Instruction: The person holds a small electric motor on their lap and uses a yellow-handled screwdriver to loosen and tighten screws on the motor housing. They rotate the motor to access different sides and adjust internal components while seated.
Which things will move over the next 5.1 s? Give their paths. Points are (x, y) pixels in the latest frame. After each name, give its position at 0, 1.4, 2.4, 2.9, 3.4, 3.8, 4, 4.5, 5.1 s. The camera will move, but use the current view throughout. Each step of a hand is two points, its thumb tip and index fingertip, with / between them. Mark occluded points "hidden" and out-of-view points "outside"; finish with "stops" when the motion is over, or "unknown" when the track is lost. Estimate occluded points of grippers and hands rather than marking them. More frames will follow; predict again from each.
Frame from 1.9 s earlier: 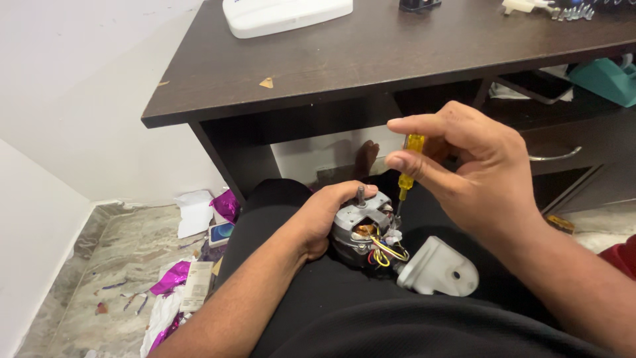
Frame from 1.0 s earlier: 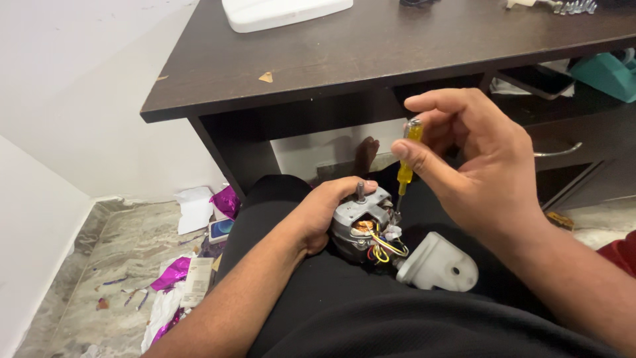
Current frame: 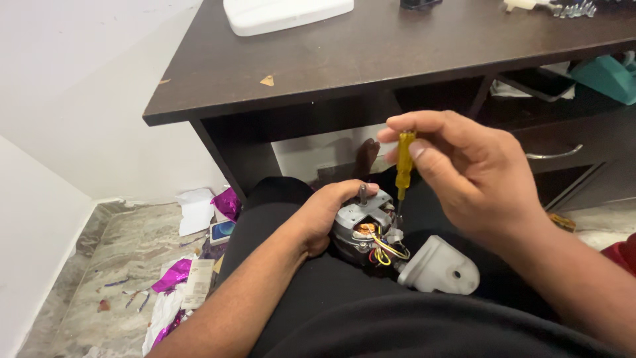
right hand: (415, 148)/(397, 129) (411, 152)/(394, 122) (398, 169)/(392, 128) (411, 153)/(398, 121) (419, 148)/(401, 127) (407, 146)/(404, 130) (417, 145)/(395, 125) (389, 155)/(399, 145) (408, 135)/(384, 157)

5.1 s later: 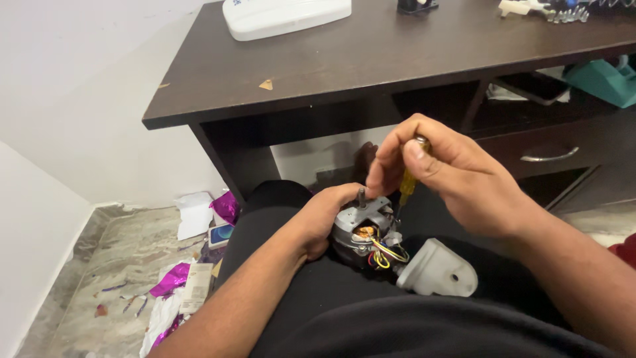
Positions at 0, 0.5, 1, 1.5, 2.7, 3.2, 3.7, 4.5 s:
yellow-handled screwdriver: (408, 179) (412, 192) (408, 190) (408, 180) (416, 177) (413, 184) (434, 181) (431, 178)
left hand: (369, 189)/(384, 204) (369, 190)/(384, 204) (373, 191)/(382, 203) (369, 191)/(385, 200) (374, 194)/(383, 207) (376, 193)/(385, 206) (371, 190)/(384, 198) (357, 163)/(376, 204)
right hand: (406, 141)/(383, 162) (440, 148)/(452, 163) (412, 137)/(424, 142) (401, 120)/(396, 123) (406, 170)/(405, 175) (394, 173)/(398, 175) (424, 170)/(424, 167) (413, 170)/(431, 181)

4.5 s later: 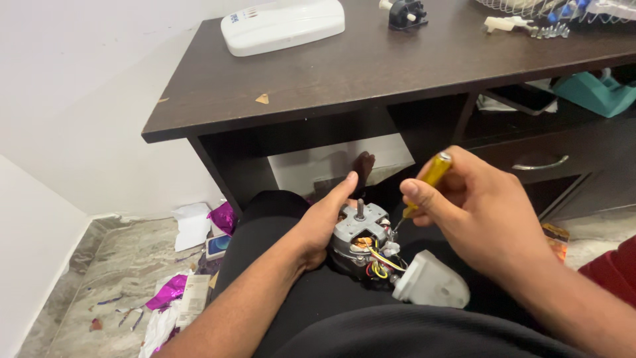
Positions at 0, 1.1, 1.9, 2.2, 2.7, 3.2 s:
electric motor with wires and white bracket: (362, 241) (357, 235) (419, 177) (491, 148) (506, 136) (522, 143)
yellow-handled screwdriver: (422, 189) (401, 53) stops
left hand: (351, 174)/(370, 214) (327, 166)/(367, 210) (425, 53)/(408, 95) (315, 170)/(298, 177) (304, 222)/(250, 208) (299, 226)/(266, 209)
right hand: (404, 181)/(422, 192) (395, 60)/(403, 54) (513, 130)/(382, 172) (535, 131)/(459, 131) (514, 139)/(438, 126) (507, 144)/(454, 126)

